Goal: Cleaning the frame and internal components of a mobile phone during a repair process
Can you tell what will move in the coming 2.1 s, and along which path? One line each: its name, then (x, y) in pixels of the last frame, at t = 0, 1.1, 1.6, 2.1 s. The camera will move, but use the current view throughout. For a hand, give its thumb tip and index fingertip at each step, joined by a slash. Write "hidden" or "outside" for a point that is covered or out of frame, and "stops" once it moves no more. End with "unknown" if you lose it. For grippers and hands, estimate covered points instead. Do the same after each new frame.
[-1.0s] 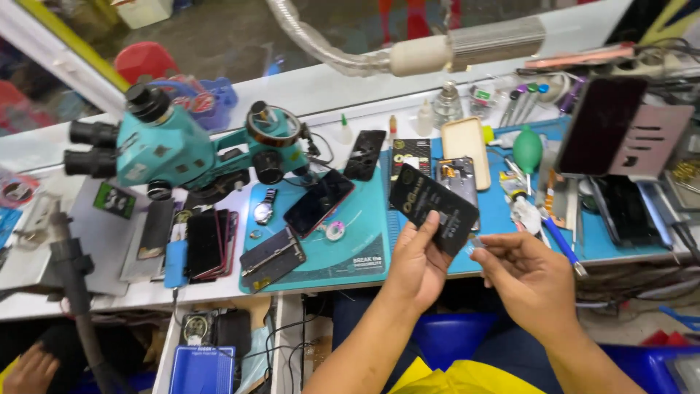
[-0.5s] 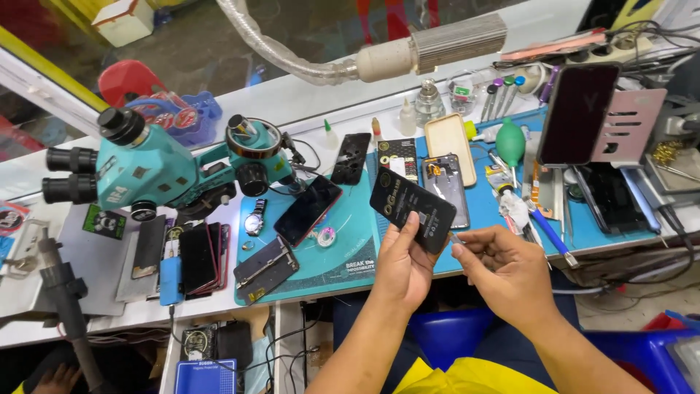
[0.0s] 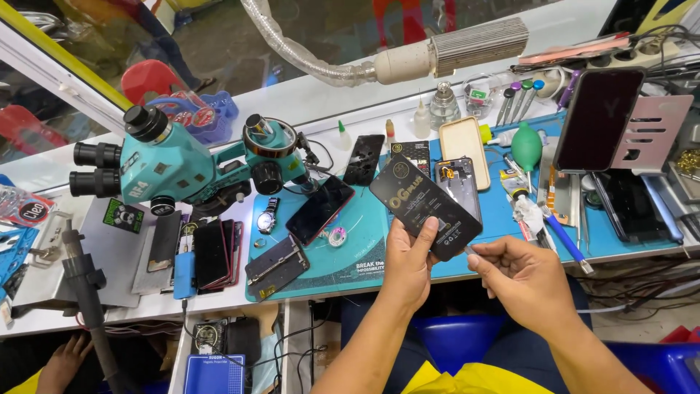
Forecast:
phone with black OG Plus screen cover: (425, 207) (428, 210) (459, 230) (456, 231)
white charging cable: (471, 252) (485, 269) (504, 321) (496, 323)
left hand: (432, 219)/(426, 206) (435, 225)/(429, 211) (465, 245)/(460, 231) (459, 248)/(461, 231)
right hand: (472, 260)/(472, 256) (491, 249)/(482, 247) (483, 267)/(490, 261) (490, 262)/(485, 267)

